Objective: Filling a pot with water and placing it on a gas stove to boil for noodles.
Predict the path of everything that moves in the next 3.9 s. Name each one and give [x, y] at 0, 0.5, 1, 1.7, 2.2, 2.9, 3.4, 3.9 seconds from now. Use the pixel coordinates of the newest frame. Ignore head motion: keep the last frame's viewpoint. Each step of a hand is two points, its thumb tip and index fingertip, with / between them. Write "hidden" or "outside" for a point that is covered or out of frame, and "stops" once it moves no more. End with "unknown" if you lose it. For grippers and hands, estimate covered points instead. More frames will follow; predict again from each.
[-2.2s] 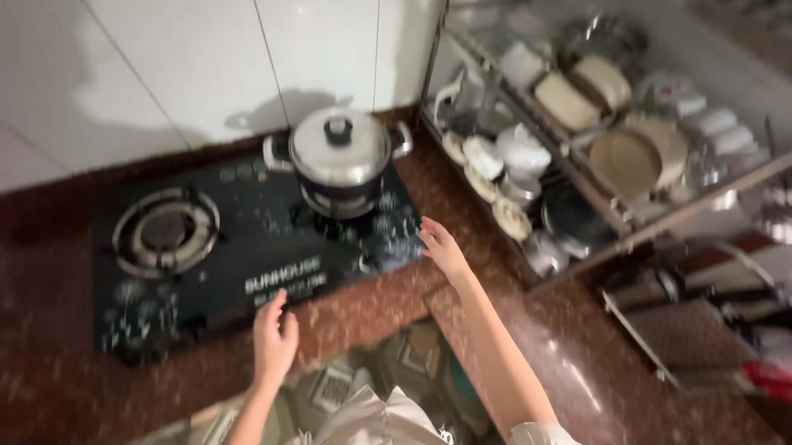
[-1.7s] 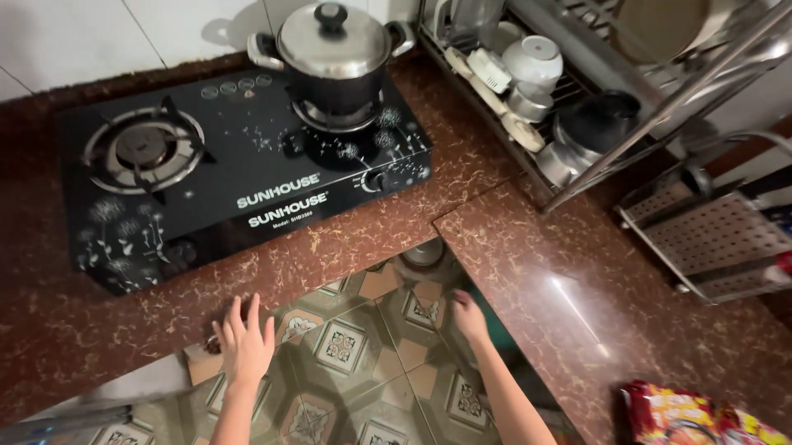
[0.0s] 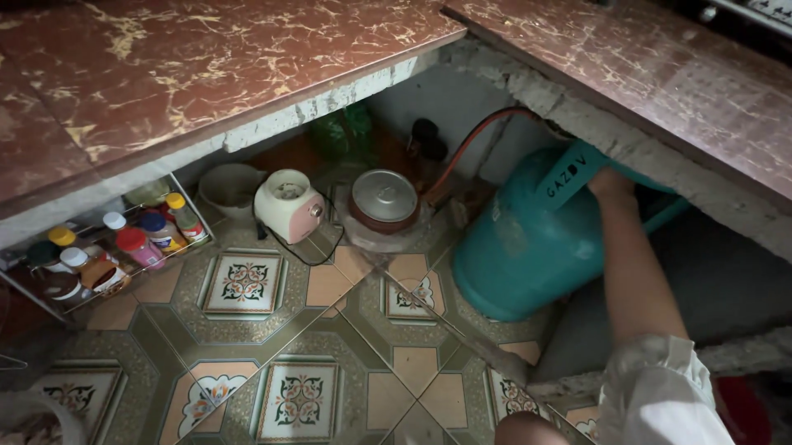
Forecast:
right hand: [592, 150]/[606, 135] [596, 158]/[610, 145] [608, 147]/[619, 135] outside outside outside outside outside

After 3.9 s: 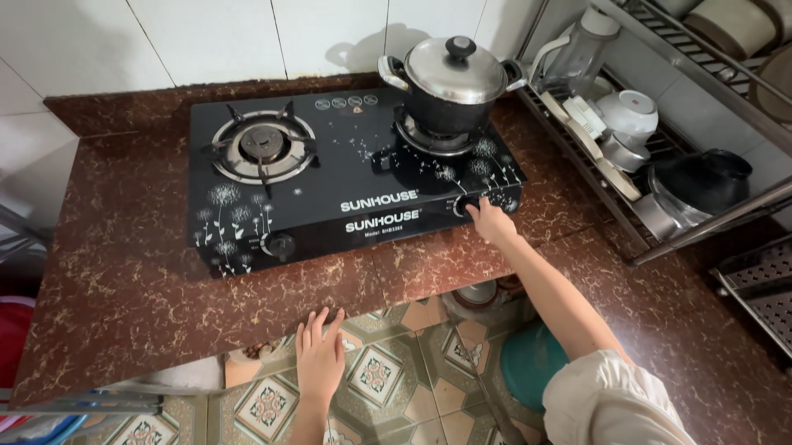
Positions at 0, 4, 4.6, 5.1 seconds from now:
black stove knob: [468, 205] [501, 210] [491, 191] [485, 195]
left hand: [338, 335]/[340, 311] [317, 309]/[325, 306] [337, 306]/[344, 303] [336, 311]/[342, 306]
right hand: [468, 206]/[483, 209] [632, 357]/[649, 343] [503, 183]/[523, 178] [504, 191]/[502, 183]

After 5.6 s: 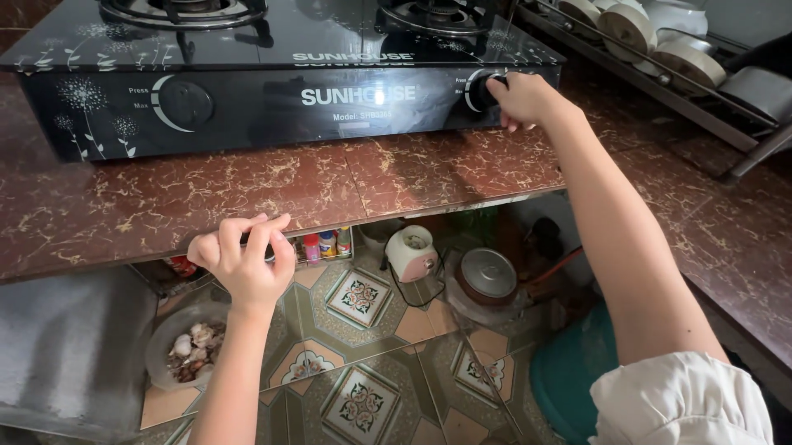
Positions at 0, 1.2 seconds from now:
right hand: [489, 83]/[507, 97] [493, 76]/[510, 81]

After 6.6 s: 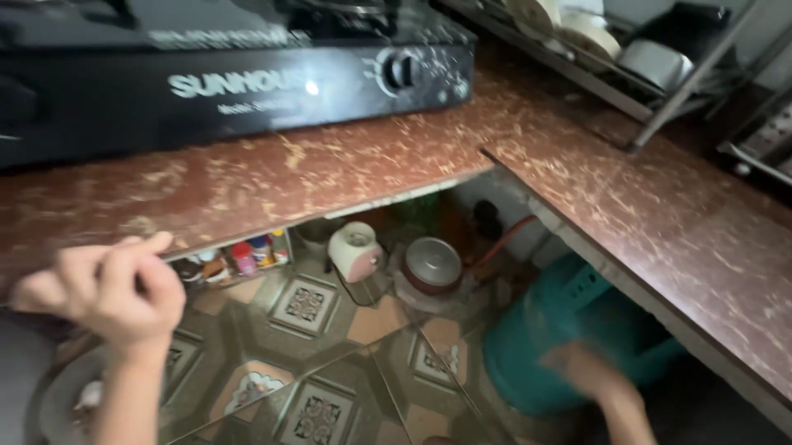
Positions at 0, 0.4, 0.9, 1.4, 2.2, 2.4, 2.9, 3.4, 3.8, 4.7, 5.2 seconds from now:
black stove knob: [398, 70] [402, 93] [394, 99] [392, 97] [397, 93] stops
black stove knob: [12, 104] [12, 104] [12, 104] [12, 104] [12, 104] [42, 134] [60, 144] [55, 132] [52, 126] hidden hidden
right hand: [572, 315]/[577, 301] [409, 90]/[433, 85] [406, 107]/[413, 95] [401, 104]/[415, 91] [533, 203]/[550, 187] [546, 231]/[571, 200] [270, 273]/[261, 217] [256, 267]/[253, 211] [257, 260]/[255, 207] outside [448, 2]/[455, 10]

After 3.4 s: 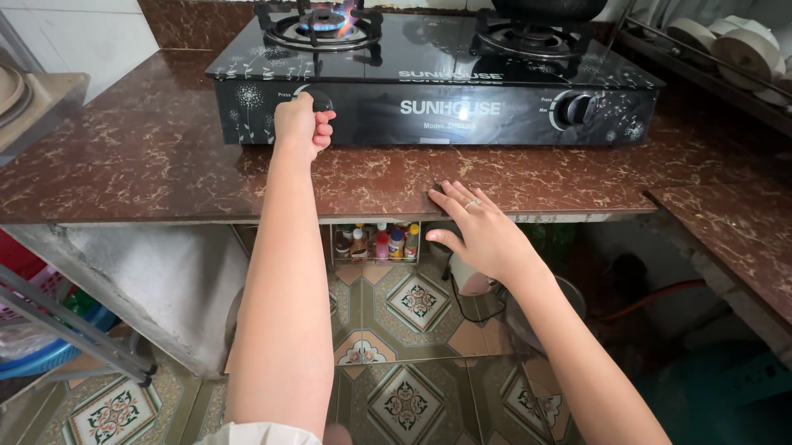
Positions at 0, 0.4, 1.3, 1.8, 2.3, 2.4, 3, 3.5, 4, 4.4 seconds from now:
black pot with steel lid: [547, 7] [547, 7] [547, 7] [547, 7] [543, 31] [542, 24] outside outside [312, 15] [311, 23]
black stove knob: [314, 106] [317, 101] hidden hidden hidden hidden [302, 32] stops
left hand: [309, 101]/[319, 112] [310, 96]/[323, 115] [354, 35]/[329, 85] outside/[431, 15] [451, 12]/[450, 34] [446, 11]/[445, 36] outside outside outside/[207, 8] outside/[209, 13]
right hand: [428, 235]/[434, 190] [429, 230]/[435, 187] outside [664, 18]/[668, 26] [633, 10]/[616, 33] [636, 3]/[622, 26] outside outside outside outside/[412, 4]

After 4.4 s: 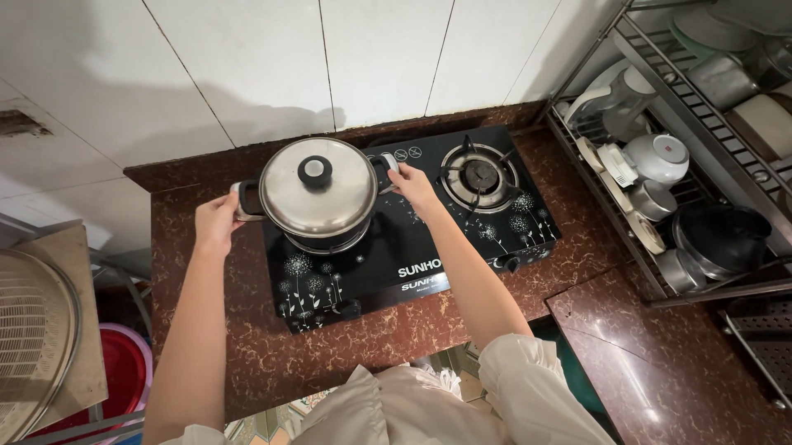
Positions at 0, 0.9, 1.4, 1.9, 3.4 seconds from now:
left hand: [234, 191]/[242, 194] [232, 190]/[242, 193] [234, 188]/[242, 191] [226, 195]/[226, 193] [433, 380]/[436, 375]
right hand: [390, 170]/[385, 166] [389, 169]/[383, 167] [390, 171]/[389, 166] [430, 204]/[424, 195] outside

